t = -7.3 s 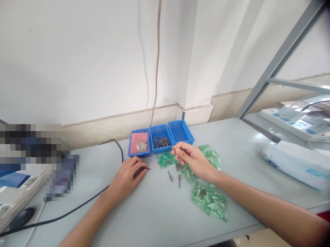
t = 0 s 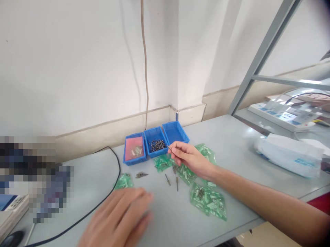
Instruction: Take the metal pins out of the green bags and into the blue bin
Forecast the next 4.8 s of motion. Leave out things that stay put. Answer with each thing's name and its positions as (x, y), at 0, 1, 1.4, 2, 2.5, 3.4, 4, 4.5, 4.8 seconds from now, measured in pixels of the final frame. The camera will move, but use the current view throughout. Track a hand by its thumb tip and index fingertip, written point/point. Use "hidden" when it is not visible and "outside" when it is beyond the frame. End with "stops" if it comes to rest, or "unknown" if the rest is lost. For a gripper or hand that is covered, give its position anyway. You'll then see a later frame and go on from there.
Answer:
left hand: (141, 204)/(146, 191) (142, 172)/(146, 169) (145, 171)/(146, 170) (144, 171)/(147, 168) (144, 172)/(146, 171) (145, 172)/(146, 171) stops
right hand: (171, 148)/(172, 154) (171, 148)/(171, 152) (172, 149)/(172, 151) (173, 148)/(172, 155) (168, 155)/(171, 155) (169, 154)/(172, 155) (170, 148)/(170, 150) (171, 147)/(171, 147) (167, 160)/(166, 154)

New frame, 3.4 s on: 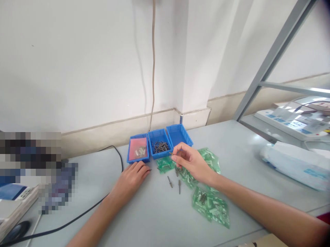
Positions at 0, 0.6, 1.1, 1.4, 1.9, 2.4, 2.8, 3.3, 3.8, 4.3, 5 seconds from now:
metal pin: (172, 154) (172, 148) (171, 148) hidden hidden hidden hidden hidden hidden hidden hidden
metal pin: (170, 182) (170, 182) (170, 182) (170, 182) (168, 180) (169, 169) (169, 160) (170, 160) (173, 154) (174, 151) (174, 148)
right hand: (172, 156)/(176, 157) (174, 150)/(174, 152) (175, 149)/(174, 149) (171, 161)/(169, 155) (171, 179)/(175, 181) (172, 170)/(172, 173) (173, 162)/(167, 162) (175, 157)/(167, 160) (176, 153)/(173, 153) (176, 150)/(173, 152) (176, 149)/(175, 147)

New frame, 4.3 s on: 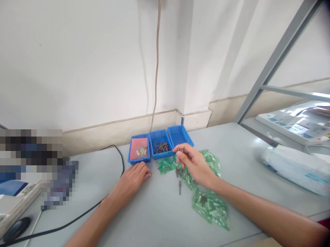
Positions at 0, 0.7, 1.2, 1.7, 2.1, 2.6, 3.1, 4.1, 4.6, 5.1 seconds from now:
metal pin: (176, 152) (176, 148) (179, 147) (177, 148) (175, 147) (177, 146) (177, 148) (172, 158) (175, 148) (172, 152)
right hand: (178, 151)/(175, 153) (178, 149)/(176, 148) (178, 148)/(178, 153) (178, 148)/(178, 157) (178, 148)/(178, 157) (178, 148)/(178, 154) (179, 150)/(178, 155) (174, 159)/(175, 159) (178, 149)/(174, 153) (180, 152)/(176, 154)

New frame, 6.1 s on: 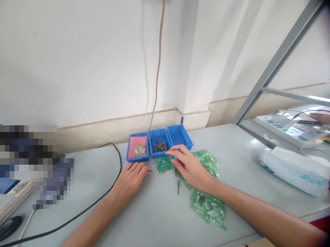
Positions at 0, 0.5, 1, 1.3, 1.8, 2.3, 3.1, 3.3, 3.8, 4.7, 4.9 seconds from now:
metal pin: (178, 187) (178, 187) (178, 187) (169, 189) (175, 191) (180, 193) stops
metal pin: hidden (169, 173) (165, 180) (162, 175) (155, 172) (163, 179) (168, 163) (170, 159) (171, 155) (172, 151) (172, 151)
right hand: (176, 161)/(166, 156) (174, 171)/(180, 178) (169, 176)/(168, 175) (169, 177)/(162, 176) (170, 178)/(157, 174) (168, 177)/(162, 177) (171, 163)/(166, 165) (172, 160)/(169, 159) (174, 155)/(171, 155) (177, 151)/(174, 151) (177, 151)/(174, 151)

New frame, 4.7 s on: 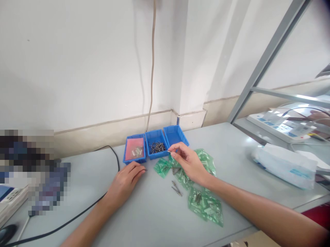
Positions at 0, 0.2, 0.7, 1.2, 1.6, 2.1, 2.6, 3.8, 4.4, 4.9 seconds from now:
left hand: (142, 172)/(145, 171) (141, 170)/(142, 170) (141, 169)/(144, 169) (142, 171)/(145, 169) (142, 172)/(144, 171) (142, 172)/(144, 171) (141, 168)/(142, 169) (140, 165)/(141, 169) (141, 165)/(141, 167) (141, 165)/(139, 167)
right hand: (172, 151)/(170, 152) (172, 152)/(170, 152) (172, 151)/(170, 151) (171, 150)/(168, 155) (170, 154)/(167, 154) (170, 153)/(171, 160) (170, 153)/(171, 160) (169, 154)/(168, 161) stops

